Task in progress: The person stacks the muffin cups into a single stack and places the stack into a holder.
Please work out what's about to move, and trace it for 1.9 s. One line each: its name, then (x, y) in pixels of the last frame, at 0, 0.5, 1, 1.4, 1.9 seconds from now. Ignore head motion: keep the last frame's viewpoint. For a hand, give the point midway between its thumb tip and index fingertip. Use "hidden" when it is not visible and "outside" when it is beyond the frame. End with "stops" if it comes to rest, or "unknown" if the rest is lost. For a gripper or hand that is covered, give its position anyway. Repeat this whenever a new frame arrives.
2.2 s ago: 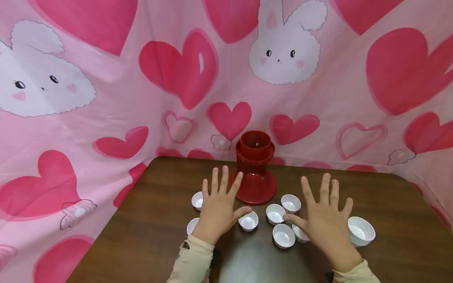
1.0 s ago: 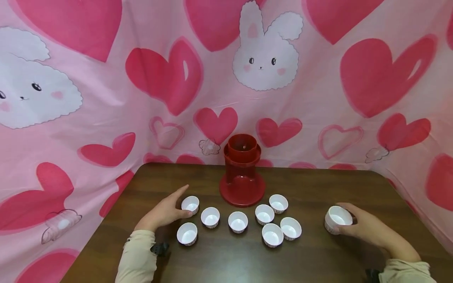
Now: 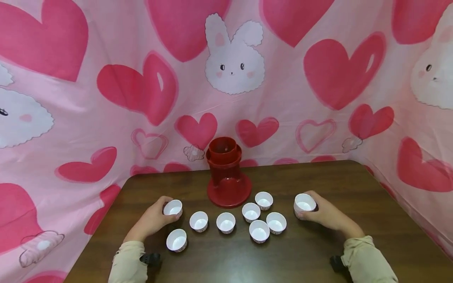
white paper muffin cup (stack base): (304, 205) (305, 206) (306, 208) (307, 208) (304, 214)
white paper muffin cup: (173, 209) (192, 197) (263, 197) (295, 196) (307, 200)
left hand: (174, 212) (196, 198) (266, 197) (300, 198) (313, 200)

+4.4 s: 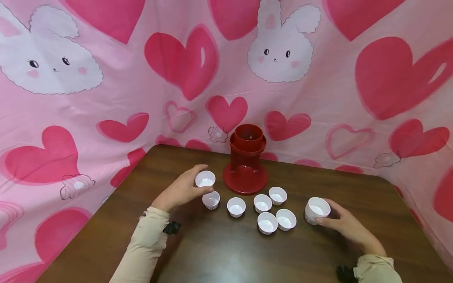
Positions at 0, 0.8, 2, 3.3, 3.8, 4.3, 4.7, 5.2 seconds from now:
white paper muffin cup: (205, 181) (272, 186) (320, 204) (317, 207) stops
white paper muffin cup: (211, 200) (211, 200) (211, 200) (211, 200) (211, 200) (212, 200) (211, 197) (211, 190)
left hand: (209, 180) (275, 185) (325, 205) (272, 190) (220, 192) (214, 202) (213, 200) (213, 190)

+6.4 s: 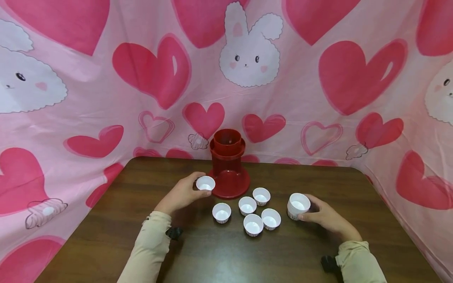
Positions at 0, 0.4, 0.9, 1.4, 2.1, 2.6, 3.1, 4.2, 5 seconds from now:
white paper muffin cup: (205, 186) (215, 185) (227, 185) (238, 185) (254, 186) (271, 190) (281, 192) (300, 195) (303, 198)
left hand: (207, 186) (217, 184) (229, 185) (240, 185) (256, 187) (273, 192) (284, 194) (304, 197) (307, 200)

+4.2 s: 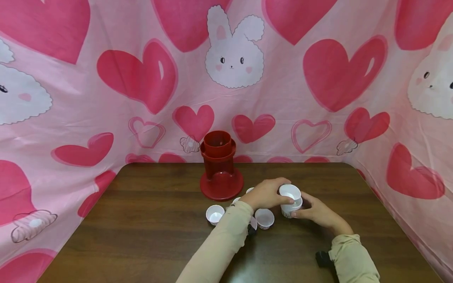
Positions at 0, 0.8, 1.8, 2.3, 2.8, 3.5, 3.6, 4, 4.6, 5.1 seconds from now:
left hand: (295, 194) (299, 197) (291, 200) (258, 195) (228, 205) (220, 217) (220, 217) (219, 211) (220, 215) (219, 207)

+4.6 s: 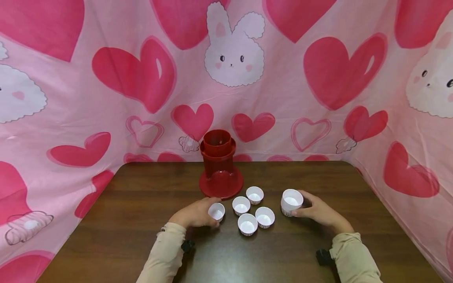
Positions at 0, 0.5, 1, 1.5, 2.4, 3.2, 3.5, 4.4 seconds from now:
white paper muffin cup: (217, 212) (216, 207) (217, 201) (219, 197) (236, 192) (248, 192) (254, 192) (281, 193)
left hand: (220, 215) (219, 207) (220, 200) (222, 198) (239, 192) (251, 193) (257, 193) (284, 193)

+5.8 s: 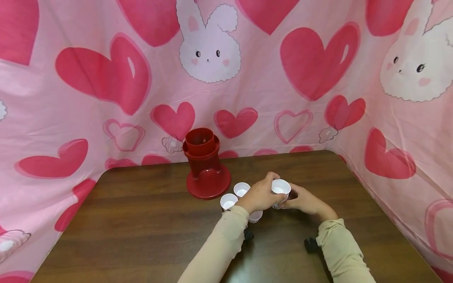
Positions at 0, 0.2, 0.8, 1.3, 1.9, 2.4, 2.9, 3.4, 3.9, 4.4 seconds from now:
white paper muffin cup: (229, 203) (229, 203) (229, 203) (229, 203) (229, 203) (229, 202) (225, 202) (224, 200) (228, 192) (241, 189)
left hand: (284, 189) (283, 191) (278, 193) (256, 189) (229, 199) (229, 203) (227, 204) (225, 202) (231, 194) (244, 190)

